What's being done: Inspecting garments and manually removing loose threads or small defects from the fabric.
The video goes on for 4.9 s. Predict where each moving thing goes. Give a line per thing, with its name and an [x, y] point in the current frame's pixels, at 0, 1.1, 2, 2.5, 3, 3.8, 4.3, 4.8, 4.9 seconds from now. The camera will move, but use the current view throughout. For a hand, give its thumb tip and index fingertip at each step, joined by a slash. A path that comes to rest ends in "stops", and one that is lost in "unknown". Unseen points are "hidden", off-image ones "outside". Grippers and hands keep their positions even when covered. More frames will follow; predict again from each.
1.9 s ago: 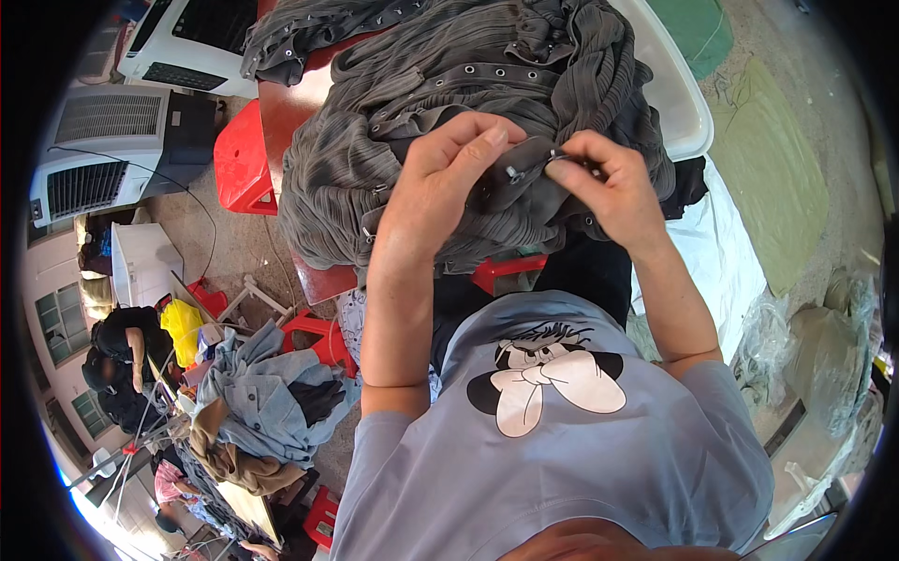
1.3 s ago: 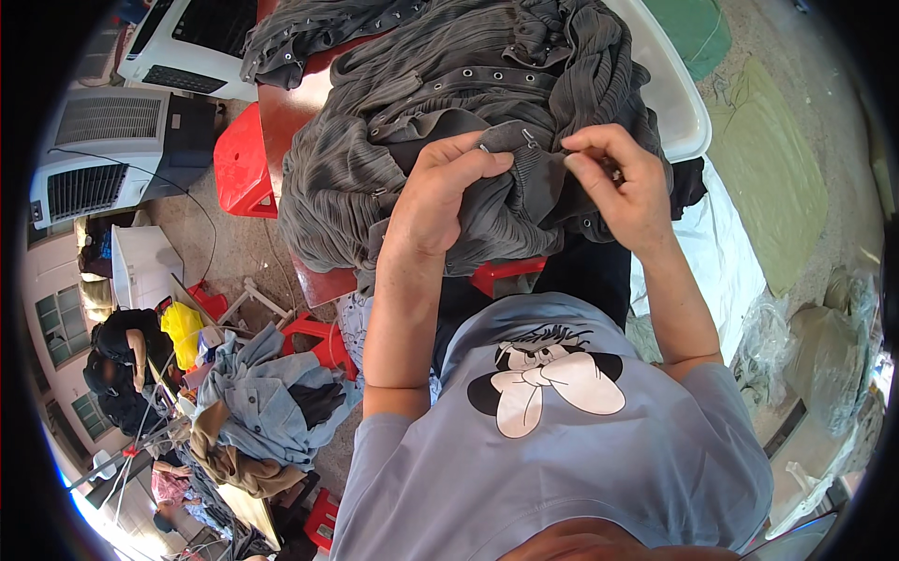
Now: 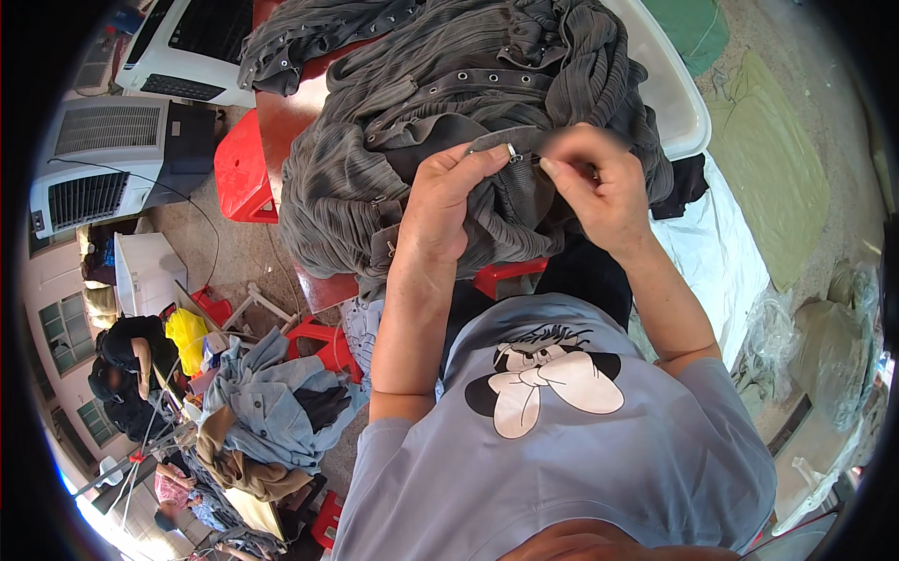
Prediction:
black thread snips: [569, 167] [563, 165] [572, 149] [587, 154] [555, 181] [548, 170] [570, 169] [595, 134] [597, 147]
left hand: [498, 151]/[516, 148] [501, 144]/[519, 143] [515, 150]/[530, 151] [496, 158]/[516, 157] [500, 155]/[521, 161] [491, 149]/[512, 155] [495, 150]/[517, 159] [501, 168]/[514, 180] [502, 163]/[518, 173]
right hand: [549, 165]/[555, 162] [545, 172]/[556, 153] [559, 151]/[552, 119] [569, 158]/[573, 130] [539, 179]/[540, 160] [536, 178]/[550, 158] [557, 172]/[556, 147] [569, 140]/[571, 144] [559, 150]/[565, 145]

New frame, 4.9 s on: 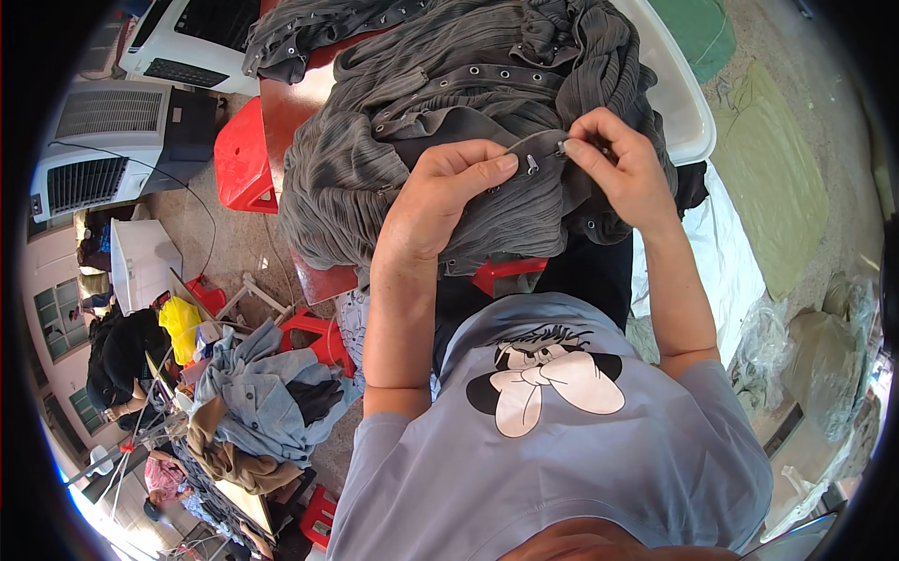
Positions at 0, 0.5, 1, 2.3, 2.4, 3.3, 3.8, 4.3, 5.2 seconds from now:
black thread snips: [604, 149] [551, 173] [544, 170] [565, 164] [565, 165] [553, 134] [562, 143] [563, 157] [575, 175]
left hand: [510, 159]/[524, 170] [494, 151]/[512, 160] [499, 153]/[518, 157] [495, 163]/[496, 153] [502, 174]/[497, 157] [498, 188]/[497, 175] [482, 153]/[484, 152] [482, 188]/[492, 175] [508, 167]/[505, 164]
right hand: [566, 150]/[572, 145] [537, 185]/[550, 157] [539, 180]/[550, 158] [542, 166]/[549, 147] [544, 164]/[551, 146] [527, 167]/[521, 142] [559, 151]/[547, 135] [540, 180]/[526, 170] [551, 182]/[562, 159]

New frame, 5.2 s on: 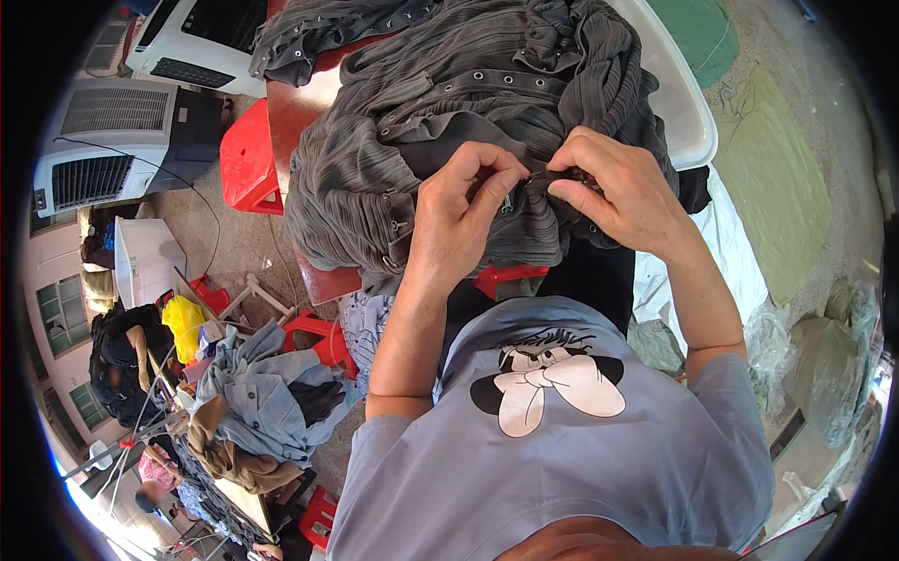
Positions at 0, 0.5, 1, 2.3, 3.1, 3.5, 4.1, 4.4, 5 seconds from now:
gray ribbed garment with metal hooks: [506, 199] [492, 189] [485, 184] [479, 182] [479, 201] [468, 214] [466, 209] [462, 203] [461, 193]
black thread snips: [579, 180] [591, 175] [594, 180] hidden [567, 283] [594, 238] [579, 252] [586, 234] [577, 229]
left hand: [513, 171]/[510, 168] [533, 188]/[526, 179] [539, 193]/[536, 189] [545, 195]/[538, 189] [491, 287]/[498, 268] [485, 272]/[497, 265] [510, 235]/[533, 240] [517, 238]/[528, 250] [534, 216]/[536, 222]
right hand: [555, 186]/[566, 164] [572, 193]/[586, 180] [573, 202]/[590, 188] [574, 200]/[581, 190] [565, 280]/[560, 265] [565, 249]/[563, 246] [556, 251]/[554, 236] [554, 248]/[558, 241] [541, 187]/[546, 176]

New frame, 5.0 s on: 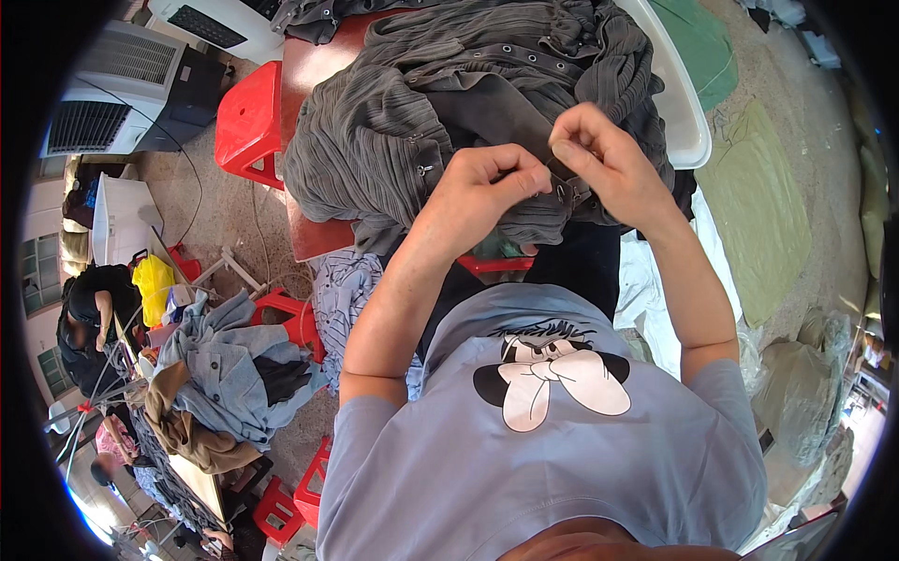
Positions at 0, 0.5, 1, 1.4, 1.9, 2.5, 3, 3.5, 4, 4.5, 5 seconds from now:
black thread snips: [583, 198] [576, 193] [578, 197] [572, 205] [567, 208] [581, 187] [601, 173] [606, 171] [599, 204] [590, 196] [654, 143]
left hand: [544, 180]/[544, 189] [534, 167]/[534, 180] [541, 175]/[539, 187] [546, 176]/[543, 188] [543, 173]/[545, 185] [550, 166]/[549, 183] [541, 216]/[546, 192] [539, 193]/[537, 183] [540, 193]/[528, 151] [538, 187]/[521, 147] [535, 182]/[532, 151]
right hand: [556, 150]/[559, 145] [551, 201]/[566, 188] [553, 207]/[568, 199] [553, 215]/[566, 201] [551, 216]/[566, 202] [562, 192]/[560, 161] [578, 174]/[567, 153] [577, 172]/[568, 157] [577, 194]/[577, 181] [571, 195]/[572, 181] [634, 135]/[639, 125]

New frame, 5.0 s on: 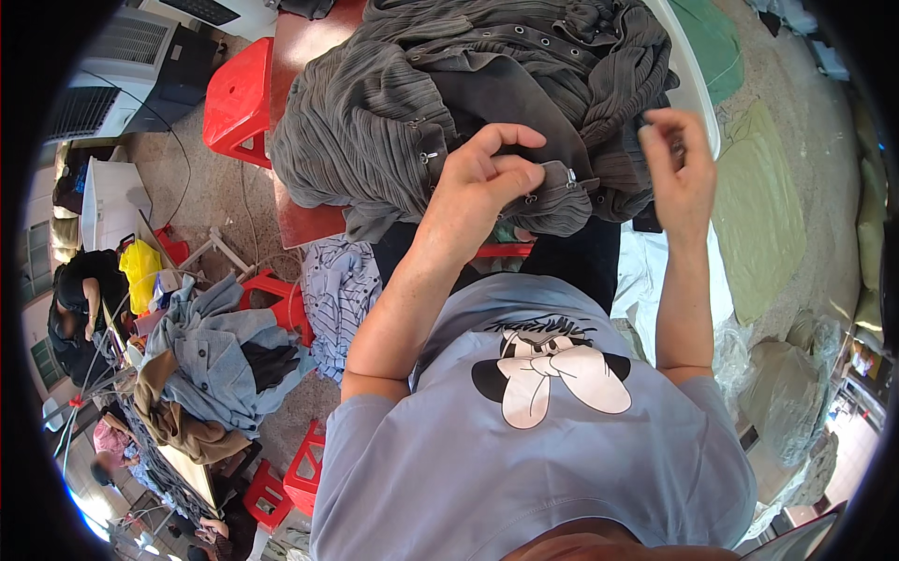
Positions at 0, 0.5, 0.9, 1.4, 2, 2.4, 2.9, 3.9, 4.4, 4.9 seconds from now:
gray ribbed garment with metal hooks: [468, 132] [461, 132] [462, 132] [463, 133] [461, 135] [467, 122] [479, 131] [550, 124] [518, 114] [539, 170]
black thread snips: [666, 140] [610, 178] [581, 194] [554, 180] [585, 150] [604, 131] [603, 94] hidden hidden hidden
left hand: [540, 173]/[537, 141] [530, 150]/[529, 124] [524, 143]/[526, 119] [523, 142]/[526, 120] [537, 139]/[532, 122] [553, 165]/[540, 145] [517, 97]/[509, 90] [429, 37]/[430, 32] [412, 164]/[396, 156] [541, 137]/[548, 139]
right hand: [646, 130]/[651, 121] [583, 181]/[594, 164] [560, 198]/[580, 184] [554, 192]/[571, 179] [564, 159]/[561, 156] [583, 124]/[579, 128] [575, 92]/[581, 98] unknown

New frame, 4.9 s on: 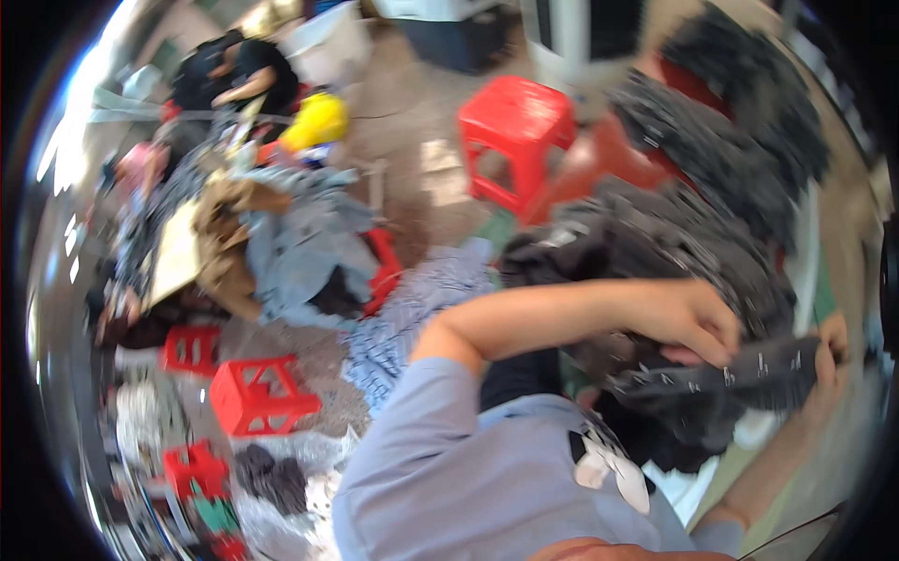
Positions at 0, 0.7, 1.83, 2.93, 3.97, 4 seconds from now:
gray ribbed garment with metal hooks: [695, 379] [708, 345] [651, 327] [660, 339] hidden hidden
black thread snips: hidden [810, 350] [717, 349] [710, 335] [708, 343] [708, 343]
left hand: [717, 367]/[714, 369] [716, 371]/[719, 351] [637, 267]/[659, 252] [705, 311]/[701, 310] unknown
right hand: [821, 347]/[818, 348] [791, 335]/[790, 343] [702, 333]/[705, 331] [710, 343]/[723, 335] [700, 343]/[708, 341] [699, 342]/[708, 340]

